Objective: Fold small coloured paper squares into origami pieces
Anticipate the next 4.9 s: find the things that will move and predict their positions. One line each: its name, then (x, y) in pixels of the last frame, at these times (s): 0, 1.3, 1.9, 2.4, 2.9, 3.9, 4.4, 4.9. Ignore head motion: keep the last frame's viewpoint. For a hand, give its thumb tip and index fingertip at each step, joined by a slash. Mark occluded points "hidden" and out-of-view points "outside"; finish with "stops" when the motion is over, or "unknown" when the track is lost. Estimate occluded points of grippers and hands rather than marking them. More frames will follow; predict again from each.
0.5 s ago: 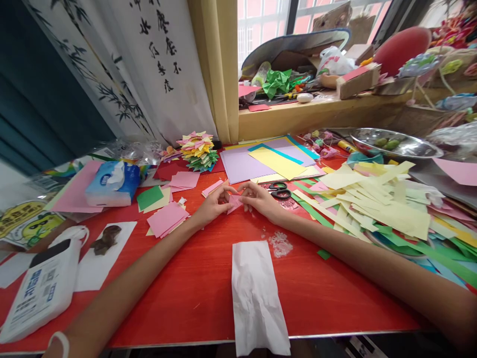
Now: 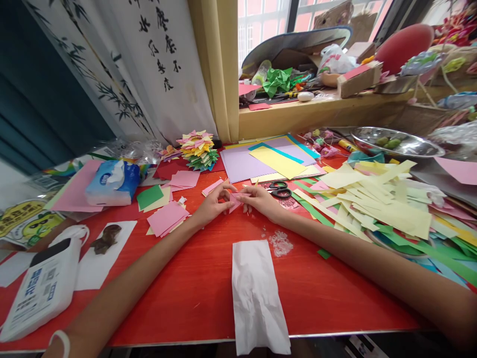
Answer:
left hand: (236, 202)/(237, 193) (237, 200)/(237, 193) (238, 201)/(242, 186) (238, 200)/(244, 186) (235, 196)/(238, 194) (228, 197)/(239, 186) (231, 197)/(237, 188) (230, 194)/(235, 201)

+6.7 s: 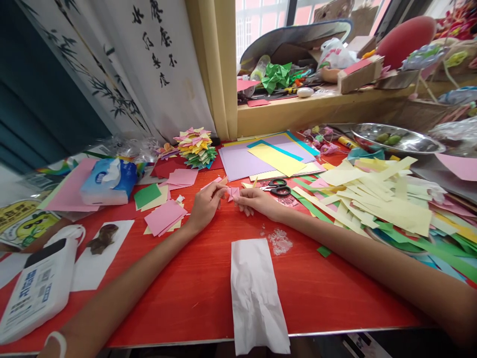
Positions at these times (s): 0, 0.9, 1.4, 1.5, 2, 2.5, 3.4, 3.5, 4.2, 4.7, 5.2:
right hand: (233, 198)/(238, 206) (237, 191)/(245, 205) (233, 197)/(233, 191) (233, 198)/(234, 201) (236, 193)/(237, 197) (235, 195)/(238, 199) (240, 193)/(237, 190) (240, 193)/(236, 189) (246, 196)/(235, 194) (236, 197)/(233, 186) (236, 197)/(233, 193)

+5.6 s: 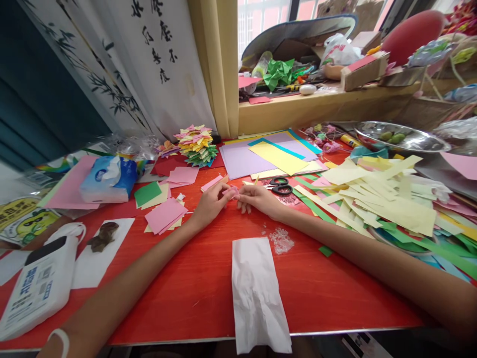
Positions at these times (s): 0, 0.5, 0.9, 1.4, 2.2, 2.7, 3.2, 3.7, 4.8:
pink origami piece: (233, 193) (234, 198) (232, 201) (232, 197) (248, 198) (247, 191) stops
pink paper square: (211, 183) (211, 183) (211, 183) (211, 183) (211, 183) (217, 181) (219, 182) (220, 181) (223, 187)
left hand: (234, 192)/(232, 195) (236, 198)/(232, 205) (235, 199)/(228, 211) (233, 196)/(230, 204) (209, 182)/(216, 179) (215, 186)/(222, 176) (218, 186)/(223, 186) (226, 193)/(223, 184) (220, 195)/(221, 181)
right hand: (236, 195)/(239, 201) (236, 203)/(240, 206) (235, 207)/(239, 211) (234, 201)/(241, 207) (252, 175)/(255, 190) (267, 166)/(260, 186) (261, 169)/(257, 189) (256, 172)/(254, 190) (252, 176)/(252, 192)

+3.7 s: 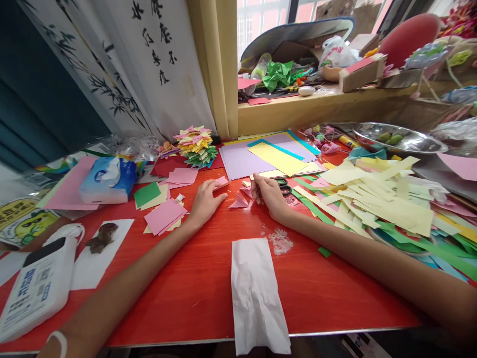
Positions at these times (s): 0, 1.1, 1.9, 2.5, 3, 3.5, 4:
pink paper square: (220, 182) (223, 188) (226, 188) (227, 191) (227, 195) (236, 198) (233, 197)
left hand: (226, 193)/(223, 185) (219, 195)/(221, 182) (223, 196)/(225, 184) (226, 197)/(230, 190) (236, 202)/(228, 199) (227, 200)/(233, 190) (224, 188)/(222, 182)
right hand: (256, 173)/(254, 191) (251, 176)/(251, 193) (249, 178)/(250, 194) (248, 179)/(249, 195) (248, 179)/(249, 195) (241, 187)/(238, 181) (242, 188)/(244, 200)

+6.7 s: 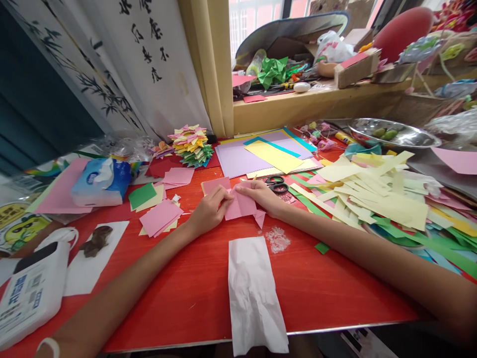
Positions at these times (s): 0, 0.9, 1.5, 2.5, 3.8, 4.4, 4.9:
pink paper square: (240, 203) (236, 206) (232, 212) (234, 204) stops
left hand: (231, 201)/(234, 202) (229, 197)/(233, 196) (233, 198)/(229, 203) (216, 187)/(215, 193) (227, 190)/(228, 193) stops
right hand: (238, 189)/(236, 195) (237, 188)/(239, 197) (235, 194)/(237, 200) (242, 185)/(245, 191) (237, 191)/(227, 188) (237, 188)/(229, 195) (236, 191)/(228, 193)

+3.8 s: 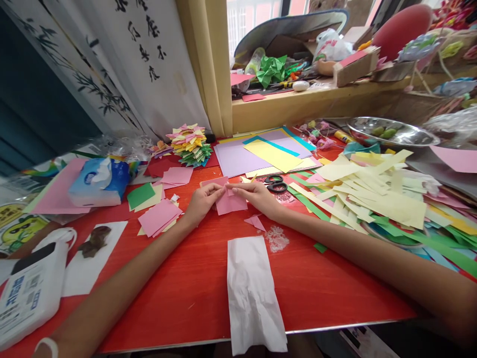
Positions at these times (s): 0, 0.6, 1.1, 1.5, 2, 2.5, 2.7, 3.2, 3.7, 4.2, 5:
right hand: (235, 190)/(225, 187) (235, 187)/(228, 194) (234, 190)/(227, 192) (235, 191)/(228, 194) (234, 191)/(227, 192) (234, 189)/(231, 198) (234, 189)/(230, 198) (233, 191)/(229, 198) (234, 192)/(231, 200) (232, 197)/(234, 206) (231, 193)/(242, 203)

